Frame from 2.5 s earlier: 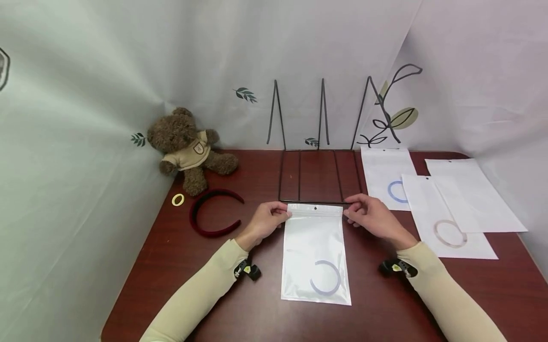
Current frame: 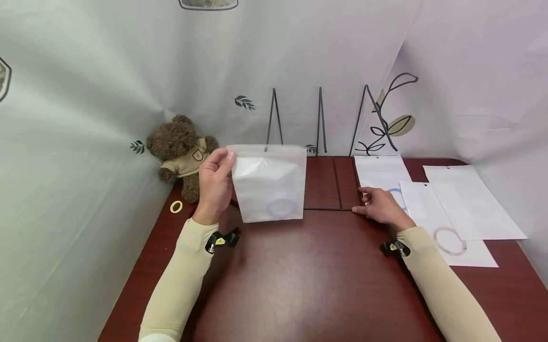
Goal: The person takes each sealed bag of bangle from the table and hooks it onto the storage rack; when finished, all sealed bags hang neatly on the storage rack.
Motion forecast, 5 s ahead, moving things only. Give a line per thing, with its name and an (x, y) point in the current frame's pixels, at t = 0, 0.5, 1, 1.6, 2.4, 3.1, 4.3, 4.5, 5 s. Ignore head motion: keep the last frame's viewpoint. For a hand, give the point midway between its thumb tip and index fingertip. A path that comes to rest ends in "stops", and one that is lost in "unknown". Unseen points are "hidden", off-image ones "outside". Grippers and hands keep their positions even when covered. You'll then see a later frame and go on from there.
sealed bag with purple bangle: (270, 183) (270, 169) (272, 148) (277, 138) (272, 139) stops
left hand: (228, 152) (233, 138) (238, 116) (241, 110) (229, 129) (268, 181) (281, 198) stops
right hand: (356, 199) (355, 200) (355, 200) (354, 198) (355, 199) (354, 199) (363, 195) (381, 187) (434, 166)

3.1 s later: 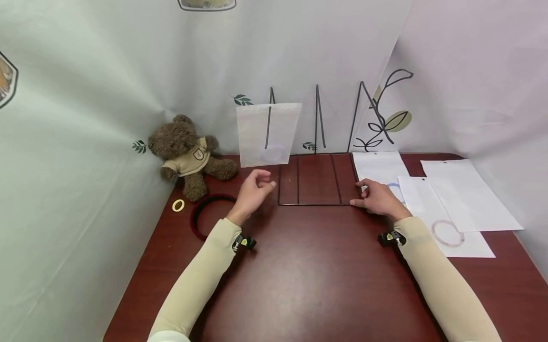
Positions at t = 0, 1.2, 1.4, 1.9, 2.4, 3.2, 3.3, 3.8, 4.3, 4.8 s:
sealed bag with white bangle: (469, 195) (469, 195) (469, 195) (469, 195) (462, 195) (460, 202) (457, 203) (453, 202) (438, 197) (420, 193)
left hand: (268, 178) (281, 195) stops
right hand: (353, 195) (362, 190) (379, 183) (431, 161) (464, 162) (471, 177) (472, 176) (472, 165) (453, 152) (434, 149)

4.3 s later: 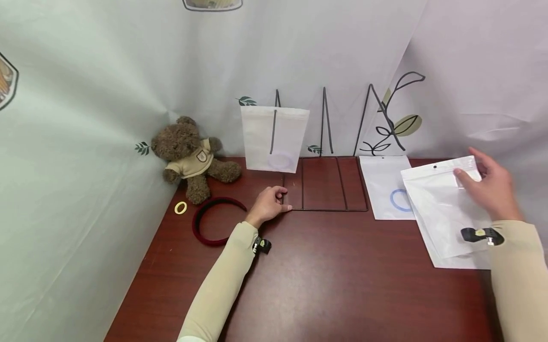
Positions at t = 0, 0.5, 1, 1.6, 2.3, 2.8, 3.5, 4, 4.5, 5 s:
sealed bag with white bangle: (450, 204) (432, 201) (407, 197) (369, 200) (334, 188) (332, 173) (327, 148) (325, 145) stops
right hand: (466, 158) (447, 155) (426, 157) (396, 160) (362, 151) (358, 138) (353, 113) (354, 116) (368, 139) (408, 159)

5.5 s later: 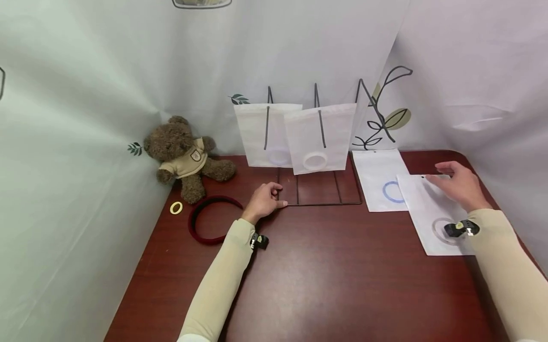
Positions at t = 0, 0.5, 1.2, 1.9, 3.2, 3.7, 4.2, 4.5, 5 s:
sealed bag with pinkish-brown bangle: (442, 215) (445, 215) (437, 218) (413, 203) (393, 177) (384, 165) (372, 152) (369, 144) (366, 137)
right hand: (435, 170) (444, 181) (439, 182) (435, 167) (421, 148) (410, 135) (398, 120) (393, 112) (389, 103)

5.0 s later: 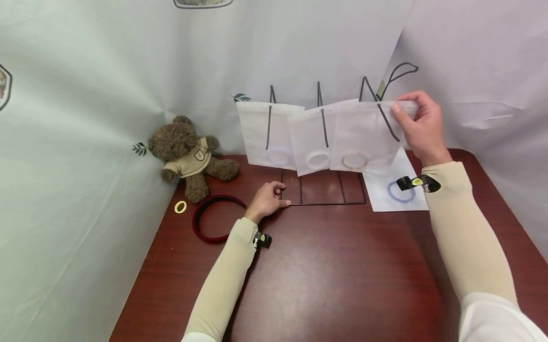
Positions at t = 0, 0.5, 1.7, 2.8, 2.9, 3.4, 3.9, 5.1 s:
sealed bag with blue bangle: (391, 181) (391, 181) (395, 185) (402, 192) (403, 191) (420, 186) (443, 182) (359, 195)
right hand: (394, 101) (399, 99) (404, 156) (423, 171) (425, 169) (459, 164) (487, 168) (386, 176)

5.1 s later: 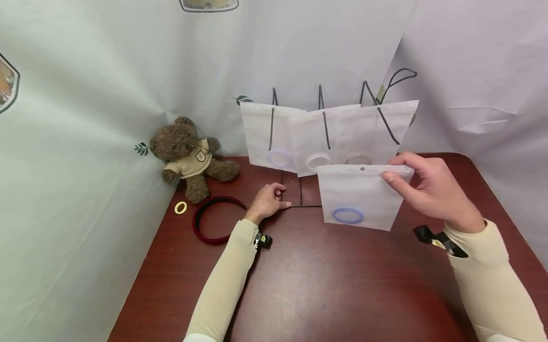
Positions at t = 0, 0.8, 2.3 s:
sealed bag with blue bangle: (361, 195) (327, 172) (320, 144)
right hand: (386, 177) (347, 150) (342, 118)

